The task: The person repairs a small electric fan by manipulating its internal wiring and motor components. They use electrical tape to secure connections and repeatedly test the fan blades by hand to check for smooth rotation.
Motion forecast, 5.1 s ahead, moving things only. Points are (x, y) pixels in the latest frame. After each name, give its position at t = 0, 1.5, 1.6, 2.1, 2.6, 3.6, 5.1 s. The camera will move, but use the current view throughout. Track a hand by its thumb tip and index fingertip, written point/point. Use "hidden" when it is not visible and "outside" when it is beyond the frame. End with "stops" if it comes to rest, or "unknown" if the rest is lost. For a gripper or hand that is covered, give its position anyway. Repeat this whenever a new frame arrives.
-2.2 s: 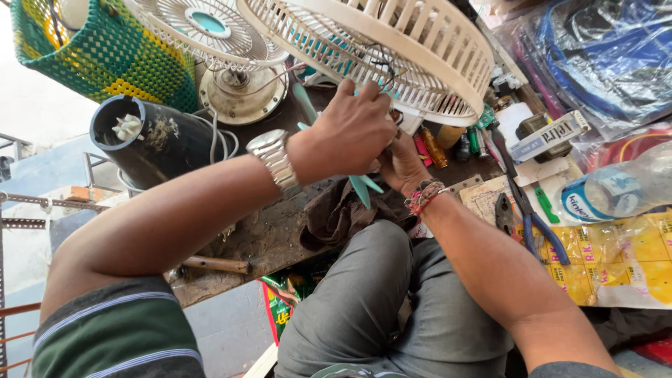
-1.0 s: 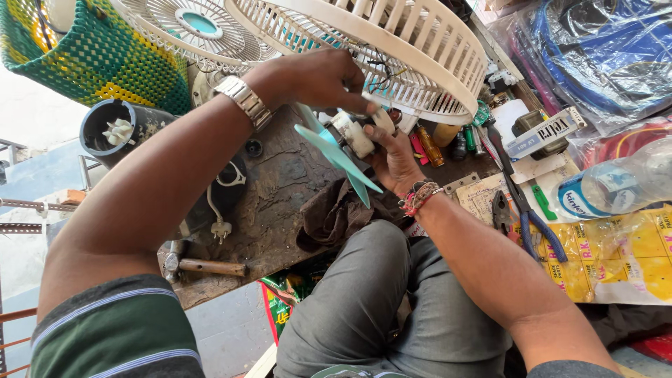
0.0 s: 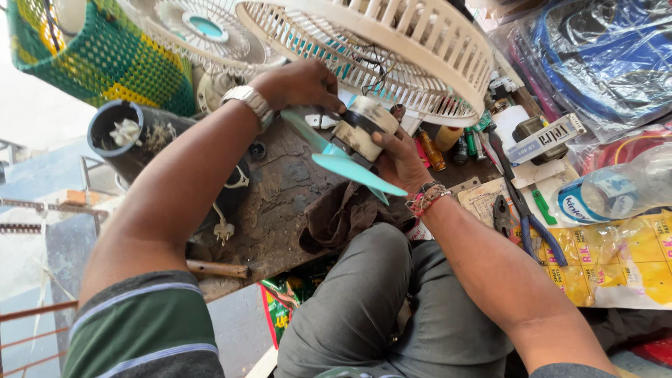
fan motor with teal blades: (363, 129) (365, 131) (362, 135) (357, 132) (377, 129) (371, 133) (376, 131)
black electrical tape roll: (318, 109) hidden (304, 106) (320, 115) (325, 115) (336, 115) (353, 89)
left hand: (340, 110)/(330, 109) (344, 120)/(327, 110) (345, 123)/(327, 119) (345, 113)/(351, 92) (371, 113)/(360, 105) (362, 110)/(352, 101) (363, 112)/(364, 80)
right hand: (376, 137)/(366, 116) (377, 133)/(365, 112) (374, 136)/(358, 115) (374, 133)/(368, 119) (384, 123)/(379, 106) (383, 126)/(383, 104) (393, 120)/(396, 96)

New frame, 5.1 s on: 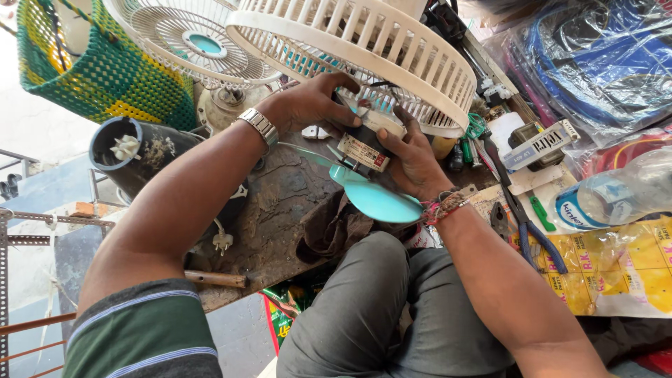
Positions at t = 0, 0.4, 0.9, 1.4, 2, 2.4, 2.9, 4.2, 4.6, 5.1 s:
fan motor with teal blades: (370, 141) (380, 134) (380, 128) (377, 135) (375, 141) (376, 136) (370, 141) (365, 141) (367, 132) (366, 134)
black electrical tape roll: (345, 101) (330, 106) (310, 113) (349, 101) (354, 110) hidden hidden (326, 129) (326, 124) (327, 118)
left hand: (355, 123)/(358, 91) (371, 107)/(358, 93) (355, 111)/(330, 98) (361, 118)/(366, 97) (361, 127)/(363, 92) (355, 117)/(335, 106) (346, 134)/(343, 115) (351, 133)/(343, 120) (342, 115)/(337, 103) (345, 132)/(339, 125)
right hand: (384, 130)/(389, 106) (382, 128)/(392, 104) (391, 131)/(399, 94) (393, 135)/(375, 109) (380, 129)/(398, 109) (385, 127)/(396, 105) (384, 135)/(391, 103) (372, 131)/(366, 118) (377, 129)/(379, 109) (381, 132)/(368, 117)

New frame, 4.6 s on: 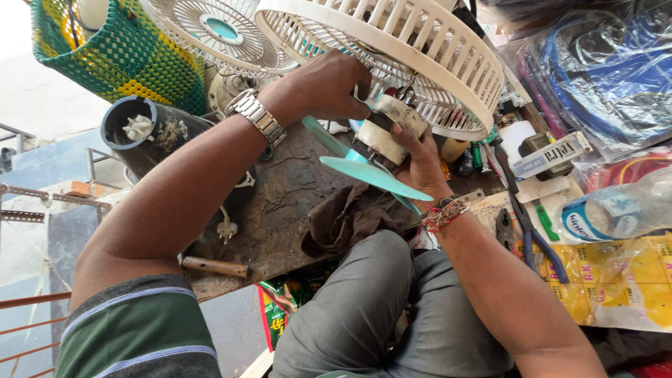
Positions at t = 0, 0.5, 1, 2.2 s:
fan motor with teal blades: (386, 131) (385, 133) (397, 134) (404, 130)
black electrical tape roll: (345, 120) (346, 115) (385, 100) hidden
left hand: (363, 112)/(357, 100) (365, 129)/(357, 122) (379, 116)/(404, 86) (374, 118)/(348, 107)
right hand: (398, 129)/(398, 109) (402, 131)/(387, 116) (402, 128)/(416, 104) (416, 133)/(408, 103)

